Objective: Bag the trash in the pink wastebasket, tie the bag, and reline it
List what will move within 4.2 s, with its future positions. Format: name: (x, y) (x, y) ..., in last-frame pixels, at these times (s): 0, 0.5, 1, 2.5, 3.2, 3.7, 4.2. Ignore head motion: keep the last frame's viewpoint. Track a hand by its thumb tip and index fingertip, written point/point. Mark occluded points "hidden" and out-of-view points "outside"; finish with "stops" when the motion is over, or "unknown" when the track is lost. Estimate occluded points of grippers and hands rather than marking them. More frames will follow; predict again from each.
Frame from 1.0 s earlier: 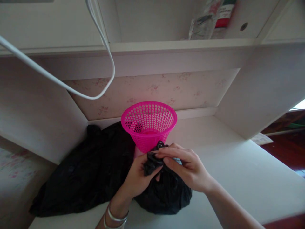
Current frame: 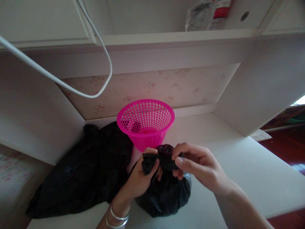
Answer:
filled black trash bag: (163, 186) (161, 188) (164, 187) (161, 179) (159, 185) (158, 190) (173, 173)
left hand: (159, 158)/(158, 159) (155, 159)/(154, 159) (147, 171)/(163, 168) (143, 182)/(145, 180) (163, 156)/(166, 158) (161, 155)/(165, 158) (147, 163)/(148, 157)
right hand: (175, 159)/(172, 161) (159, 172)/(159, 157) (172, 160)/(164, 162) (180, 132)/(178, 132) (167, 165)/(164, 160) (149, 179)/(150, 170) (180, 155)/(176, 160)

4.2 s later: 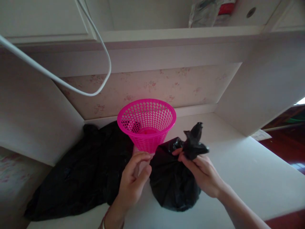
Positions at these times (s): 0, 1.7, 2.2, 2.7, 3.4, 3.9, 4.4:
filled black trash bag: (175, 175) (218, 142) stops
empty black bin liner: (82, 172) (82, 172) (93, 169) (108, 180) (94, 193) (88, 195) (64, 176)
left hand: (149, 165)/(151, 159) (118, 171)/(117, 169) (83, 151)/(74, 149) (98, 176)/(99, 168) (75, 196)/(75, 185) unknown
right hand: (182, 156)/(179, 161) (221, 149)/(230, 146) (157, 179)/(154, 175) (151, 174)/(149, 170) (131, 228)/(127, 222) (104, 228)/(103, 204) (105, 189)/(111, 164)

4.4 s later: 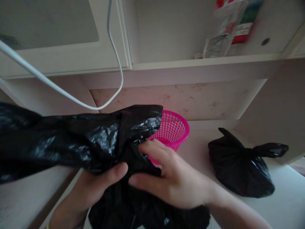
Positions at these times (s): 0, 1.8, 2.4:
empty black bin liner: (119, 159) (148, 106) (159, 117)
left hand: (119, 165)/(119, 150) (139, 109)/(142, 104) (138, 126)/(137, 115)
right hand: (131, 179)/(135, 162) (169, 108)/(163, 94) (182, 128)/(177, 126)

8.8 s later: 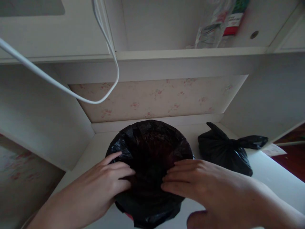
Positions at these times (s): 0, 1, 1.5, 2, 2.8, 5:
empty black bin liner: (150, 169) (157, 170) (158, 179) (158, 167) (157, 169) (156, 169)
pink plastic wastebasket: (150, 170) (157, 172) (158, 181) (158, 174) (156, 174) (156, 172)
left hand: (123, 187)/(136, 191) (120, 173)/(126, 175) (121, 181)/(123, 195) (161, 221)/(157, 198) (143, 214)/(147, 192) (122, 170)/(130, 168)
right hand: (184, 228)/(164, 192) (174, 202)/(174, 210) outside/(170, 206) (165, 209)/(164, 213) (172, 205)/(174, 212) (178, 201)/(177, 201)

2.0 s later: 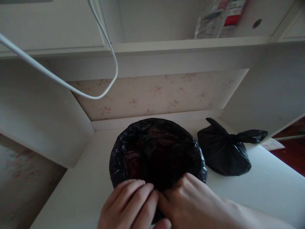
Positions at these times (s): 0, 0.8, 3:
left hand: (160, 213)/(156, 191) (142, 207)/(146, 185) (121, 166)/(129, 163)
right hand: (164, 202)/(164, 206) (171, 197)/(173, 204) (177, 193)/(176, 194)

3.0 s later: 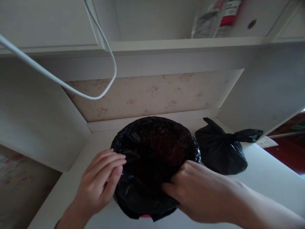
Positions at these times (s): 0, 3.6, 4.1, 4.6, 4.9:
right hand: (176, 195)/(175, 195) (200, 171)/(192, 161) (225, 184)/(217, 164) (206, 145)/(200, 140) (187, 135)/(182, 136)

